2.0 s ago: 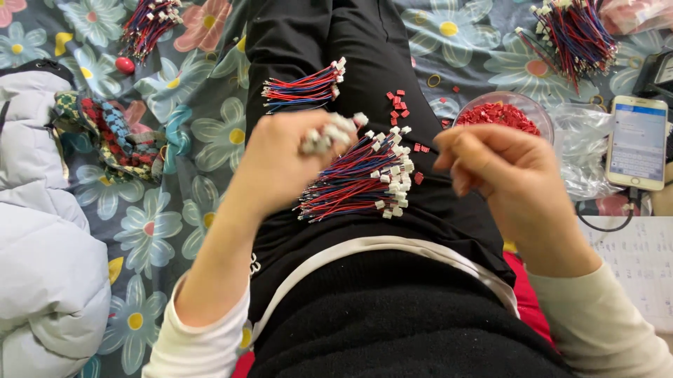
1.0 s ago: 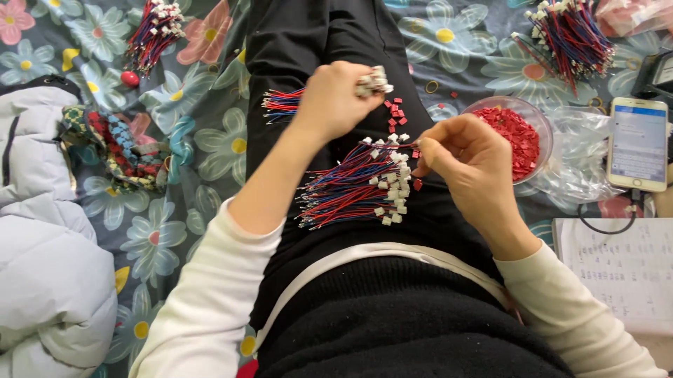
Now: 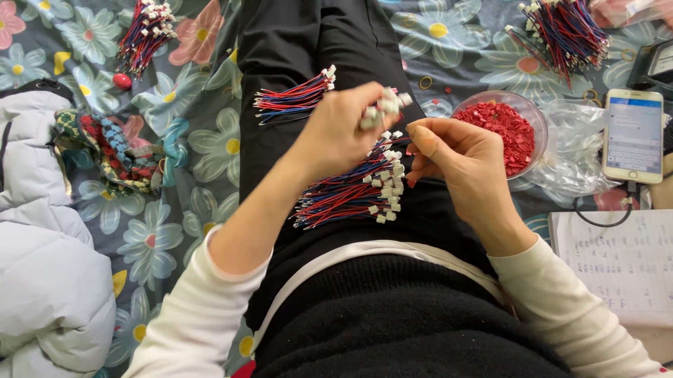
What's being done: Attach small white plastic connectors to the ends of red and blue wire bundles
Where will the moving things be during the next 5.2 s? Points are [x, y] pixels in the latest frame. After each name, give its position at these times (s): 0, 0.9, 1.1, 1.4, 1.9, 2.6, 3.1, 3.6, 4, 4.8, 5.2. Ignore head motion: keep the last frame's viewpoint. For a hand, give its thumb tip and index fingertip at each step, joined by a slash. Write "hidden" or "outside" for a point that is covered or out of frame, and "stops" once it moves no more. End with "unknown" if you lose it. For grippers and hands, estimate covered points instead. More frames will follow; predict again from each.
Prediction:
bunch of red and blue wires with white connectors: [383, 108] [362, 153] [362, 152] [360, 155] [354, 167] [345, 166] [340, 164] [352, 180] [349, 182] [316, 100] [310, 72]
small bunch of red and blue wires with white connectors: [400, 140] [399, 144] [396, 144] [394, 146] [388, 153] [385, 155] [387, 157] [390, 168] [387, 169] [388, 167] [390, 159]
left hand: [392, 119]/[390, 112] [388, 160]/[396, 143] [383, 160]/[387, 146] [382, 163]/[390, 147] [373, 174]/[378, 156] [378, 172]/[378, 159] [392, 181]/[387, 161] [380, 186]/[379, 171] [369, 189]/[370, 179] [351, 126]/[337, 115] [321, 90]/[323, 40]
right hand: [415, 133]/[412, 128] [409, 145]/[408, 131] [402, 147]/[394, 148] [400, 152]/[390, 154] [395, 158]/[385, 159] [394, 160]/[383, 165] [397, 166]/[386, 167] [392, 173]/[385, 174] [391, 176]/[382, 174] [396, 168]/[384, 169] [403, 162]/[399, 171]

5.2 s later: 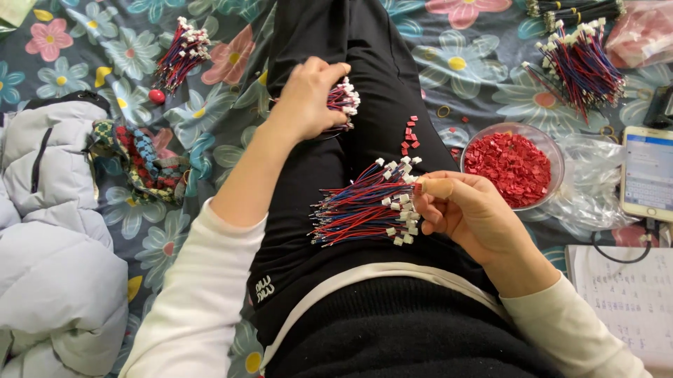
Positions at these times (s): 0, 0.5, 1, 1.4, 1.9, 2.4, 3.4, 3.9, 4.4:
bunch of red and blue wires with white connectors: [336, 99] [318, 115] stops
small bunch of red and blue wires with white connectors: [410, 184] [409, 180] [408, 189] [408, 186] [385, 138] [400, 131] [401, 136] [404, 130] [409, 135]
red and blue wire with white connector: hidden hidden hidden hidden [406, 216] [411, 190] [417, 179] stops
left hand: [344, 115]/[350, 70] [407, 192]/[417, 183] [403, 191]/[403, 189] [407, 197]/[407, 196] [389, 146]/[389, 144] [401, 141]/[394, 139] [399, 146]/[395, 142] [407, 144]/[399, 142] [408, 145]/[401, 142]
right hand: [423, 187]/[418, 195] [423, 186]/[420, 197] [417, 190]/[404, 195] [415, 189]/[402, 195] [394, 223]/[399, 214] [419, 193]/[416, 193] [441, 166]/[433, 165] stops

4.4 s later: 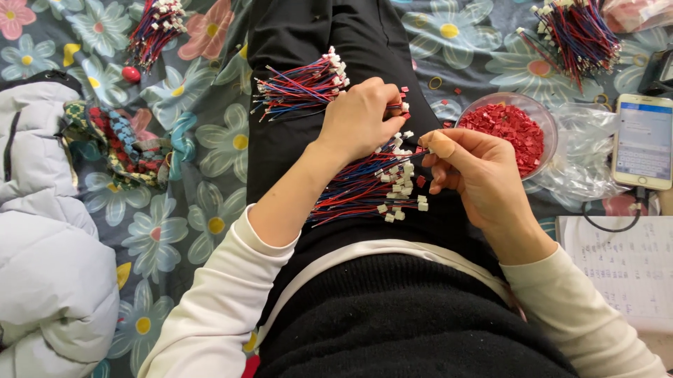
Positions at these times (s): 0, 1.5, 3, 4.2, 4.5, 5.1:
small bunch of red and blue wires with white connectors: [401, 107] [388, 100] [404, 157] [397, 168] [347, 82] [380, 101]
red and blue wire with white connector: hidden hidden hidden hidden [411, 207] [425, 186]
left hand: [400, 118]/[392, 115] [384, 111]/[385, 108] [409, 163]/[421, 151] [405, 173]/[417, 153] [350, 96]/[364, 98] [377, 108]/[369, 109]
right hand: [434, 137]/[426, 137] [431, 138]/[423, 138] [429, 158]/[414, 152] [416, 160]/[408, 168] [415, 217]/[416, 202] [440, 179]/[436, 176]

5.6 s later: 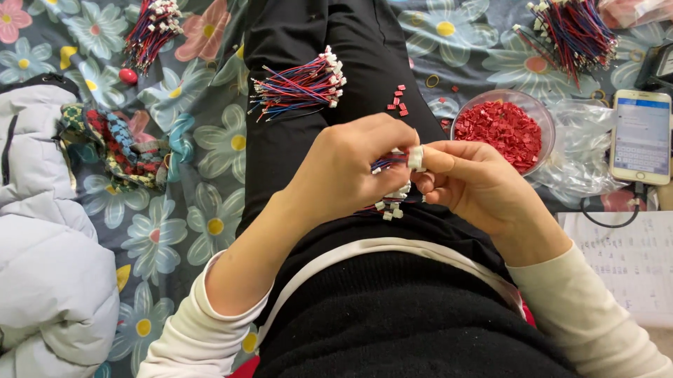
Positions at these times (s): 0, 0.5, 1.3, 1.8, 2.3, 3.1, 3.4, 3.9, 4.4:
small bunch of red and blue wires with white connectors: [404, 160] [387, 160] [381, 168] [376, 173] [380, 59] [401, 97] [396, 160] [392, 168] [389, 170]
red and blue wire with white connector: [419, 166] [410, 162] [405, 158] [405, 162] hidden hidden hidden hidden hidden
red and blue wire with white connector: hidden hidden hidden hidden [423, 201] [419, 163] stops
left hand: [400, 165]/[411, 150] [397, 169]/[408, 164] [391, 170]/[398, 168] [399, 177]/[398, 173] [383, 75]/[387, 87] [414, 127]/[423, 107] [393, 166]/[412, 154] [386, 173]/[414, 146] [396, 170]/[407, 155]
right hand: [426, 156]/[408, 162] [424, 159]/[425, 142] [415, 157]/[401, 166] [413, 162]/[402, 173] [419, 212]/[421, 200] [427, 166]/[420, 154] [424, 161]/[423, 150] [424, 160]/[413, 166] [421, 163]/[410, 162]

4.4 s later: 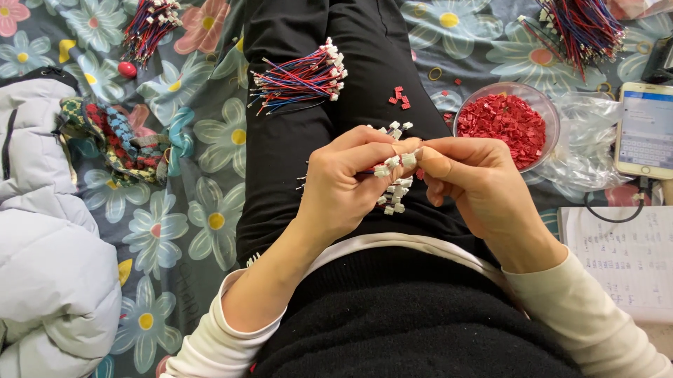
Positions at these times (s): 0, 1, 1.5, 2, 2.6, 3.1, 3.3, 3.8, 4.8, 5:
small bunch of red and blue wires with white connectors: [391, 164] [386, 171] [364, 147] [321, 101] [396, 92] [367, 118] [367, 146] [371, 158] [367, 165] [369, 172]
red and blue wire with white connector: [417, 153] [411, 152] [397, 163] hidden hidden hidden hidden hidden hidden hidden
red and blue wire with white connector: hidden hidden hidden hidden [380, 199] [393, 160] [398, 142] [396, 147] [393, 157] [393, 163]
left hand: [398, 164]/[409, 148] [392, 167]/[403, 159] [391, 163]/[399, 160] [342, 123]/[345, 132] [389, 97]/[380, 97] [388, 139]/[397, 125] [393, 159]/[399, 150] [390, 161]/[400, 148] [396, 167]/[383, 174] [397, 173]/[392, 171]
right hand: [424, 157]/[412, 155] [419, 156]/[404, 153] [405, 163]/[396, 166] [376, 202]/[382, 189] [375, 197]/[379, 197] [396, 161]/[396, 151] [406, 153]/[401, 150] [410, 157]/[397, 158] [408, 163]/[395, 159] [405, 164]/[393, 159]

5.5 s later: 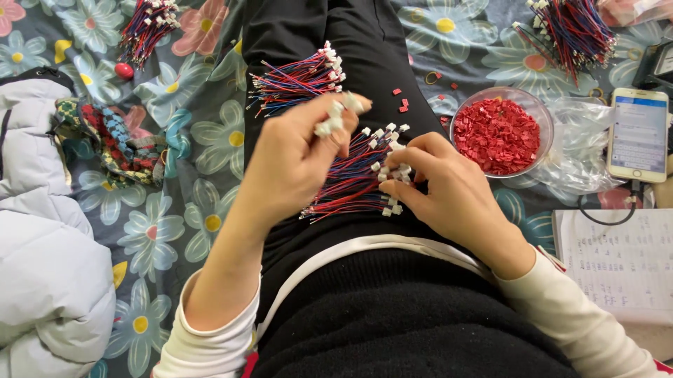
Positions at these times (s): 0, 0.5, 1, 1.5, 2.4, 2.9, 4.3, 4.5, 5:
small bunch of red and blue wires with white connectors: [335, 116] [339, 116] [351, 126] [354, 128] [355, 132] [354, 130] [421, 69] [415, 80] [441, 83]
red and blue wire with white connector: hidden hidden hidden hidden [378, 173] [378, 174] [390, 178] [390, 174] [420, 147]
left hand: [345, 128]/[366, 108] [356, 120]/[371, 108] [368, 132]/[380, 120] [371, 135]/[380, 124] [373, 141]/[382, 130] [373, 142]/[380, 130] [413, 79]/[408, 80] [395, 87]/[394, 85] [435, 105]/[423, 109]
right hand: [383, 187]/[385, 164] [386, 181]/[393, 181] [391, 179]/[390, 178] [380, 176]/[378, 172] [379, 176]/[375, 167] [388, 172]/[381, 176] [397, 178]/[382, 174] [400, 175]/[388, 170] [440, 134]/[424, 141]

